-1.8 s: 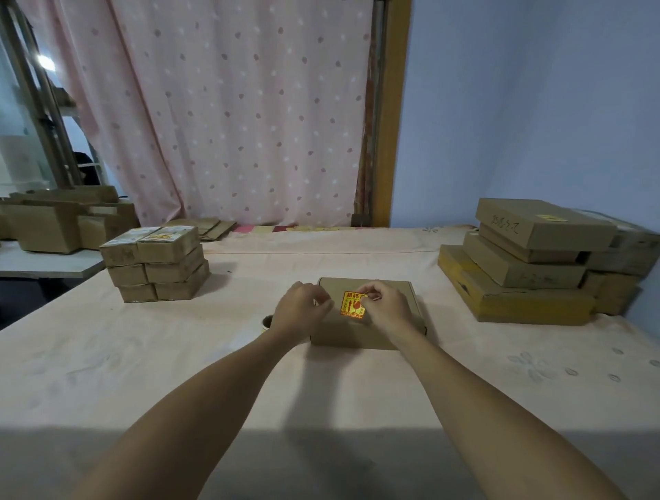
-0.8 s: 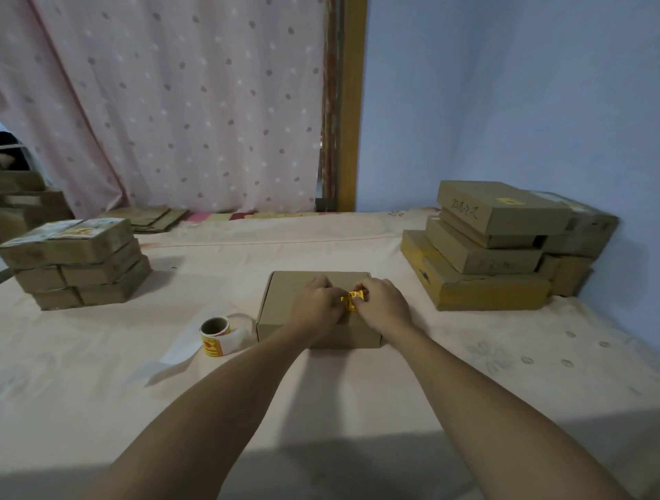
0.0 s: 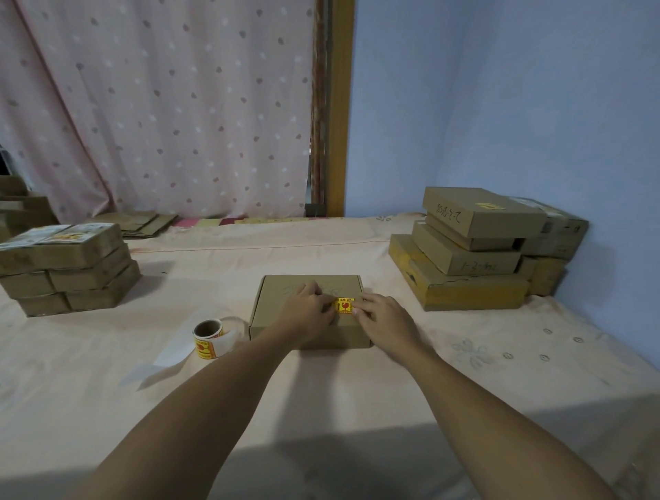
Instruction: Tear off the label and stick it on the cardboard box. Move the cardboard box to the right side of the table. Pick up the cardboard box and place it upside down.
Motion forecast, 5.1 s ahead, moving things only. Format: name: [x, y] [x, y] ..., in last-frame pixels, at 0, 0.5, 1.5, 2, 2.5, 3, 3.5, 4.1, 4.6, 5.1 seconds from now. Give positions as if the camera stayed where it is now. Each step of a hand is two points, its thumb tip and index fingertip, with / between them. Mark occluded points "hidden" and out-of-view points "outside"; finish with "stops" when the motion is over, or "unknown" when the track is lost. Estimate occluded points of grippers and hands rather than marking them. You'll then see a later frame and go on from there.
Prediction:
flat brown cardboard box: [309, 310] [314, 312] [354, 271] [356, 285] [372, 279] [372, 277] [380, 275] stops
yellow fragile sticker: [345, 305] [343, 307] [382, 270] [363, 284] [368, 279] [369, 277] stops
left hand: [334, 304]/[337, 294] [269, 306]/[261, 306] [337, 270]/[301, 285] [355, 287]/[345, 293] [349, 280]/[350, 282] [351, 283]/[349, 281] [291, 269]/[289, 258] [9, 278]/[20, 274] [32, 253]/[30, 248] [59, 252]/[44, 240]
right hand: [357, 308]/[352, 303] [366, 310]/[365, 324] [388, 280]/[399, 290] [388, 303]/[405, 308] [395, 304]/[397, 289] [392, 309]/[400, 285] [331, 283]/[341, 271] [122, 274]/[145, 258] [71, 261]/[103, 248] [65, 258]/[95, 234]

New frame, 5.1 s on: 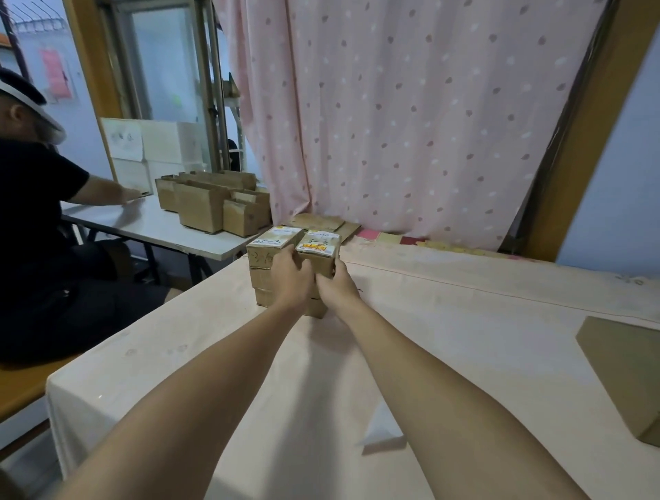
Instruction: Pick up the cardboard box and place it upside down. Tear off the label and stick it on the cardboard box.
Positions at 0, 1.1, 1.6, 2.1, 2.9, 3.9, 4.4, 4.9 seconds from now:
roll of yellow stickers: [436, 411] [436, 411] [436, 411] [437, 415] [466, 391] [484, 393] [473, 393] [445, 408]
small cardboard box with shipping label: [317, 252] [561, 369] [592, 416] [618, 433] stops
yellow fragile sticker: hidden hidden hidden hidden hidden [514, 401] [511, 401] [545, 409]
left hand: [304, 261]/[292, 246] [555, 382]/[529, 378] [557, 422]/[547, 426] [444, 389]/[457, 393] [478, 395]/[471, 398] [502, 403]/[496, 391] [481, 395]/[479, 395] [456, 416]/[459, 412]
right hand: [310, 270]/[330, 248] [587, 387]/[589, 386] [608, 431]/[609, 431] [568, 421]/[556, 411] [492, 428]/[497, 391] [504, 407]/[519, 401] [513, 399]/[507, 398] [565, 417]/[556, 416]

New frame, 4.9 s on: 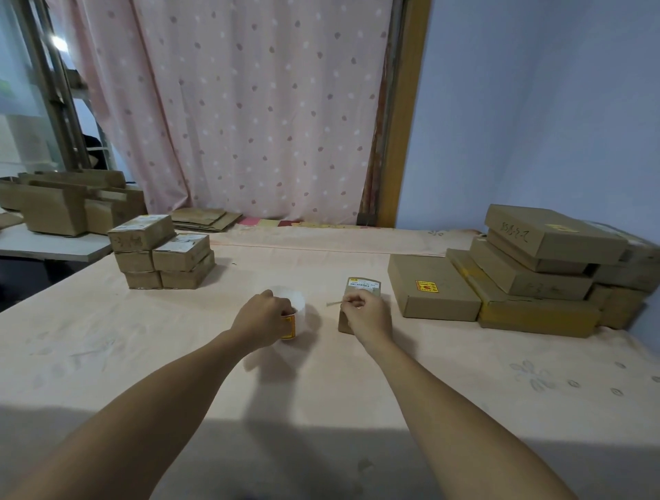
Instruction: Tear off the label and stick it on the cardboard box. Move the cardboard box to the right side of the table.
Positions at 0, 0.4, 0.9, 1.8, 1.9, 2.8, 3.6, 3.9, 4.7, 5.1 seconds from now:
small cardboard box with shipping label: [360, 297] [360, 297] [360, 297] [360, 297] [360, 297] [397, 268] [456, 271] stops
yellow fragile sticker: [336, 302] [356, 302] [368, 301] [366, 304] [365, 304] [398, 271] [464, 268] stops
left hand: [285, 321]/[289, 319] [301, 308]/[292, 312] [348, 301]/[354, 298] [357, 299]/[360, 293] [357, 299]/[360, 293] [379, 276]/[376, 277] [457, 272]/[445, 281] [454, 266]/[444, 277] [400, 268]/[390, 259] [286, 266]/[276, 257]
right hand: [347, 304]/[342, 304] [363, 301]/[367, 296] [375, 297]/[374, 291] [372, 300]/[372, 291] [373, 302]/[373, 290] [409, 288]/[411, 283] [483, 287]/[484, 278] [481, 288]/[483, 280] [439, 274]/[437, 267] [326, 259]/[332, 250]

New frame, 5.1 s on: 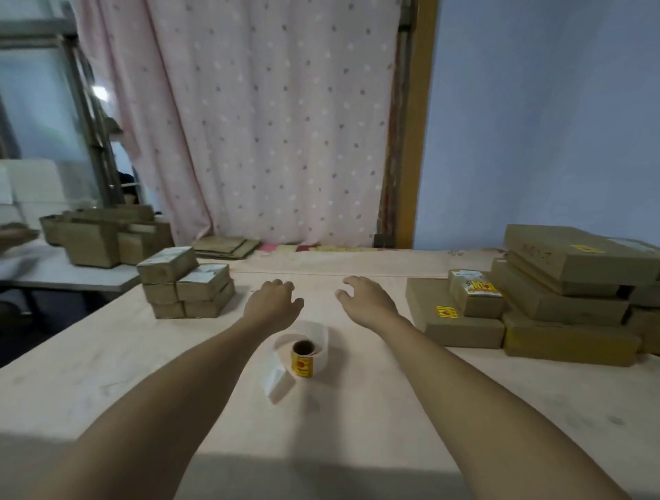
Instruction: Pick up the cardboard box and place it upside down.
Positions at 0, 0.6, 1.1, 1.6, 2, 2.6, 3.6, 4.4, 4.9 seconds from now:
small cardboard box with shipping label: [167, 265] [167, 265] [167, 265] [172, 266] [203, 271] [213, 271] [272, 240] [375, 331] [373, 346]
small cardboard box with shipping label: [203, 281] [203, 281] [203, 281] [204, 283] [236, 292] [241, 290] [250, 295] stops
stack of small cardboard boxes: [183, 300] [183, 300] [183, 300] [186, 303] [218, 312] [226, 312] stops
left hand: [300, 296]/[291, 287] [138, 290]/[127, 298] [132, 265]/[141, 275] [153, 272]/[164, 278] [186, 279]/[195, 287] [190, 267]/[200, 276] [259, 256]/[261, 255] [361, 344]/[358, 342] [330, 362]/[337, 355]
right hand: [339, 288]/[345, 278] [185, 287]/[198, 287] [203, 266]/[218, 273] [203, 277]/[215, 279] [237, 285]/[248, 290] [238, 277]/[251, 272] [285, 256]/[289, 249] [395, 346]/[392, 339] [390, 376]/[397, 359]

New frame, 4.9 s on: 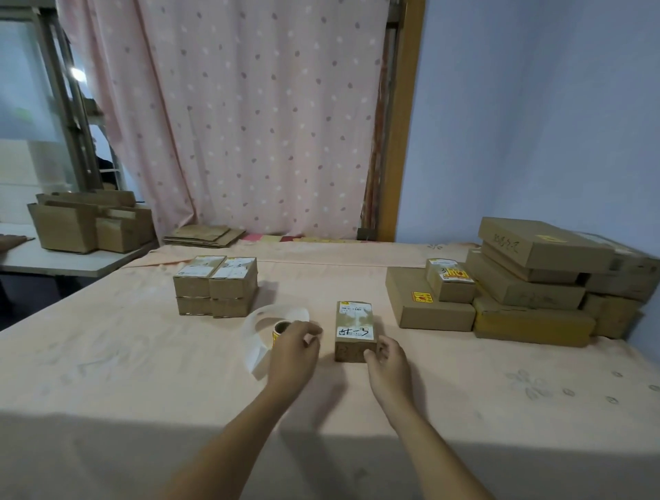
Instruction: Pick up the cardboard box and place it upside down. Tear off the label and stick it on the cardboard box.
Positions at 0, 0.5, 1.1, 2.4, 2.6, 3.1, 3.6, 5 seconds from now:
roll of yellow stickers: [280, 331] [288, 338] [298, 308] [284, 334] [286, 341] [284, 343] stops
small cardboard box with shipping label: [355, 330] [355, 330] [355, 330] [355, 330] [355, 330] [355, 330] [355, 330] [375, 297]
yellow fragile sticker: hidden hidden [304, 309] [335, 315] [338, 320] [362, 327] [360, 324] [378, 303]
left hand: [311, 341]/[319, 333] [276, 348]/[285, 335] [301, 319]/[305, 314] [280, 337]/[274, 343] [282, 351]/[285, 345] [305, 341]/[301, 334] [349, 324]/[353, 320] [361, 313]/[366, 307]
right hand: [368, 354]/[375, 339] [330, 348]/[324, 334] [297, 317]/[305, 303] [344, 323]/[340, 321] [354, 327]/[349, 322] [369, 326]/[375, 316] [367, 321]/[359, 311] [390, 318]/[393, 316]

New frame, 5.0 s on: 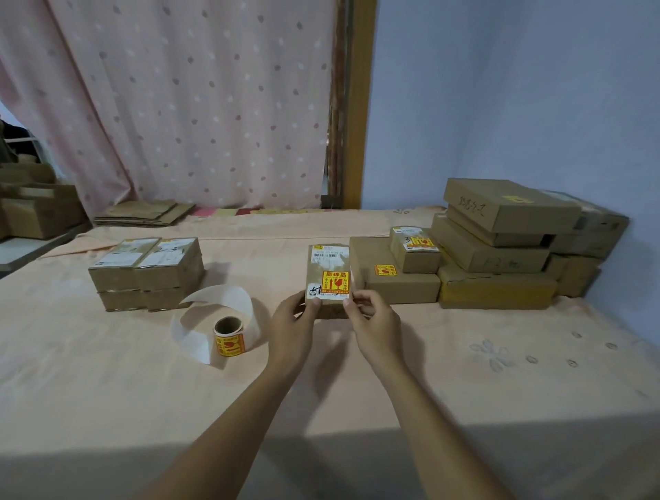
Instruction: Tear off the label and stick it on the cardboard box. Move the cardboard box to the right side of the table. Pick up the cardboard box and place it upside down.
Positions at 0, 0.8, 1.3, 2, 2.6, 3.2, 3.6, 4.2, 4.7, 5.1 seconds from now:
small cardboard box with shipping label: [329, 278] [384, 252] stops
yellow fragile sticker: [335, 282] [388, 250] [387, 244] stops
small cardboard box with shipping label: [170, 263] [170, 263] [170, 263] [170, 263] [170, 263] [167, 259] [167, 261] [194, 247] [288, 266] [320, 298]
left hand: [315, 297]/[320, 290] [373, 270]/[373, 259] [377, 280]/[379, 253] [362, 284]/[362, 265] [163, 258]/[164, 247] [132, 264]/[134, 268] [127, 270]/[137, 272] [160, 259]/[157, 259] [264, 284]/[260, 282] [298, 315]/[298, 311]
right hand: [348, 299]/[351, 297] [400, 280]/[410, 266] [387, 287]/[398, 266] [384, 288]/[386, 272] [223, 268]/[227, 253] [147, 277]/[158, 262] [145, 277]/[160, 264] [198, 258]/[203, 247] [298, 284]/[301, 270] [334, 318]/[333, 305]

